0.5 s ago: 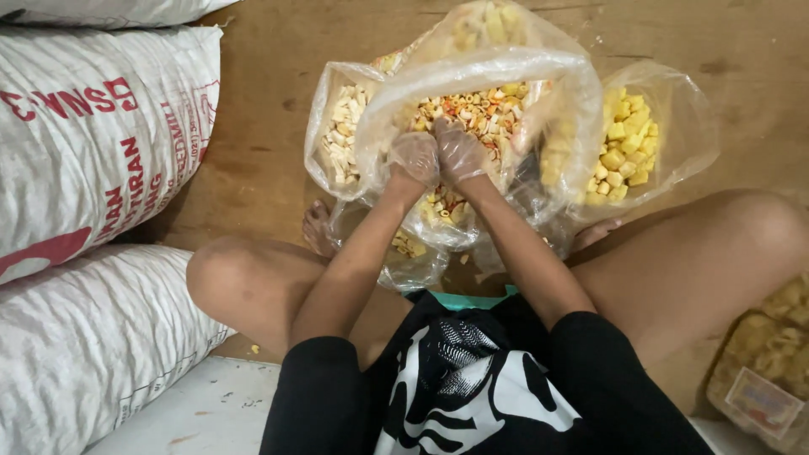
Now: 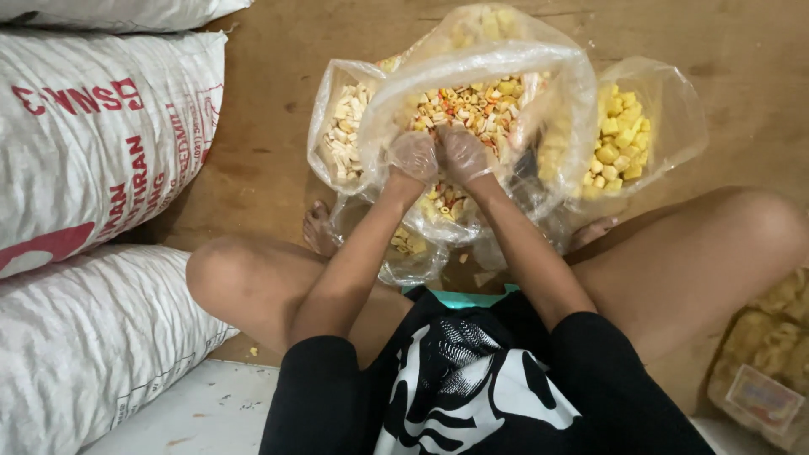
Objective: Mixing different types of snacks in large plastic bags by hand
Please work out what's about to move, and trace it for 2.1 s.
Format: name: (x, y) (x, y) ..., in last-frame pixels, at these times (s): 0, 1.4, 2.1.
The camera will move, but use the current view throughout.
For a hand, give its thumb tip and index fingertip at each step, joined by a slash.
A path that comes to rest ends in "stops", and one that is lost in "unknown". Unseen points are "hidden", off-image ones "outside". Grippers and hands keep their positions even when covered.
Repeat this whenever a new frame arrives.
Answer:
handful of mixed snacks: hidden (434, 138) (354, 209)
left hand: (446, 155)/(448, 153) (415, 142)/(423, 136) (344, 212)/(340, 214)
right hand: (442, 142)/(439, 146) (438, 136)/(435, 128) (359, 222)/(365, 217)

